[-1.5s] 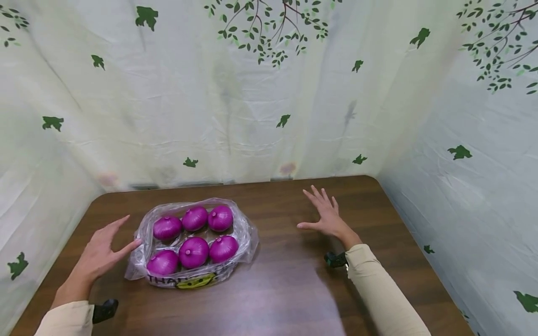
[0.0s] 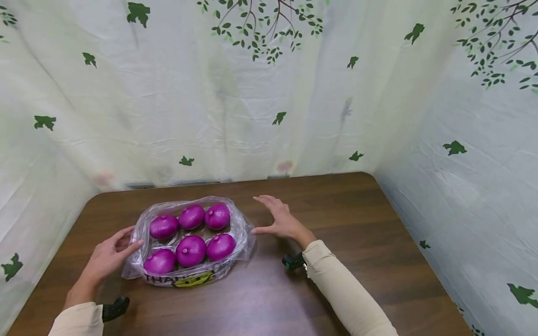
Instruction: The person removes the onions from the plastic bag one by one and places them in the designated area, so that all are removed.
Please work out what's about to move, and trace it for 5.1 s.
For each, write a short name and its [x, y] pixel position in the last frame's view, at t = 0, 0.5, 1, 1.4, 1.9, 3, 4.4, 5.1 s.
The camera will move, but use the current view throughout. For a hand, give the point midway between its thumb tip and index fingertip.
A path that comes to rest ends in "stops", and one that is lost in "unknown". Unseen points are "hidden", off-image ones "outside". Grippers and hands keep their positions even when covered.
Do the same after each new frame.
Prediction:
right hand: [246, 214] [236, 219] [228, 225] [224, 229] [217, 234] [211, 239] [211, 246] [211, 247]

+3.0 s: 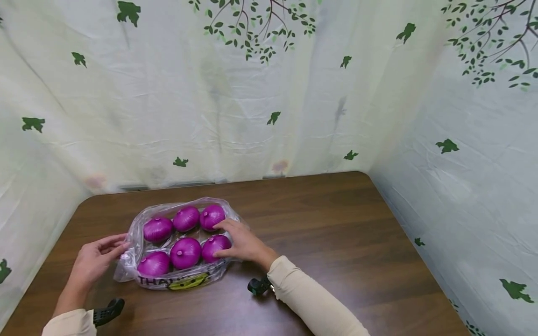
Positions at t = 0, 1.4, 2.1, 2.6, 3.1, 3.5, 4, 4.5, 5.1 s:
purple onion: [216, 248] [215, 249] [215, 248] [217, 244] [221, 234] [230, 228] [240, 223] [249, 216] [259, 209]
right hand: [206, 241] [206, 248] [206, 248] [207, 244] [212, 234] [220, 228] [232, 222] [241, 216] [251, 209]

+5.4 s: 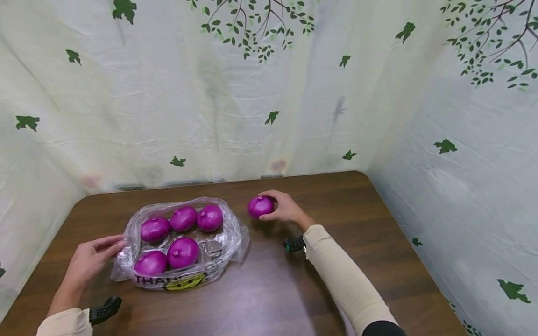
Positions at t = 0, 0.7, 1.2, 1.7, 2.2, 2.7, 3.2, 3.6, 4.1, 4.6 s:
purple onion: [261, 207] [264, 201] [268, 204] stops
right hand: [252, 207] [256, 202] [260, 203] [261, 204] [262, 203] [262, 202] [262, 201] [263, 197] [261, 195] [255, 194]

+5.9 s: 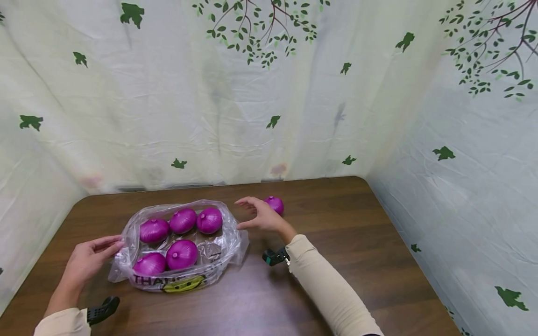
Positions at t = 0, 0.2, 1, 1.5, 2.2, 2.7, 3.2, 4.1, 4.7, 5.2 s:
purple onion: [182, 255] [182, 255] [182, 255] [182, 255] [182, 255] [182, 255] [181, 255] [184, 256] [191, 250] [200, 242]
right hand: [229, 215] [226, 219] [213, 227] [205, 230] [195, 235] [184, 247] [174, 253] [174, 257] [181, 251] [190, 242]

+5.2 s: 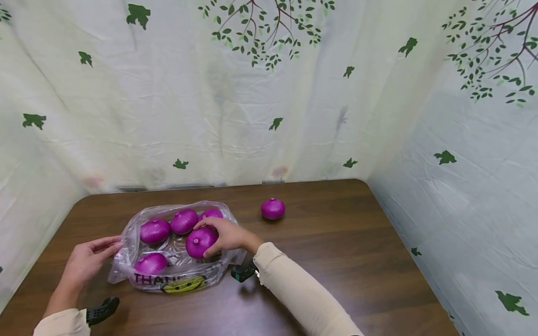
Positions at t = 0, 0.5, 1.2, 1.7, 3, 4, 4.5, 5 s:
purple onion: [202, 243] [213, 235] [229, 226] [239, 221] [268, 207] [288, 196] [296, 196] [299, 202]
right hand: [192, 243] [203, 235] [219, 225] [230, 220] [259, 205] [281, 194] [287, 194] [290, 199]

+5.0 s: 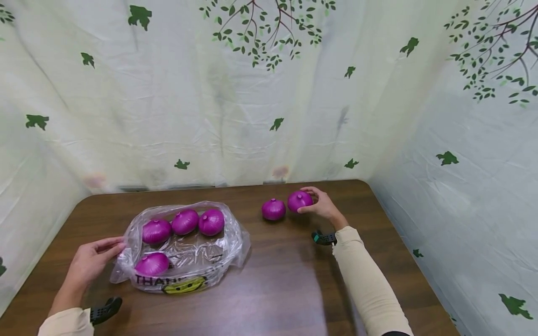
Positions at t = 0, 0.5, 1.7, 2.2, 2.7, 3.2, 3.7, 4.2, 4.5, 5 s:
right hand: [291, 200] [291, 205] [288, 206] [291, 202] [288, 197] [280, 195] [272, 198] [259, 199] [250, 201] [235, 204]

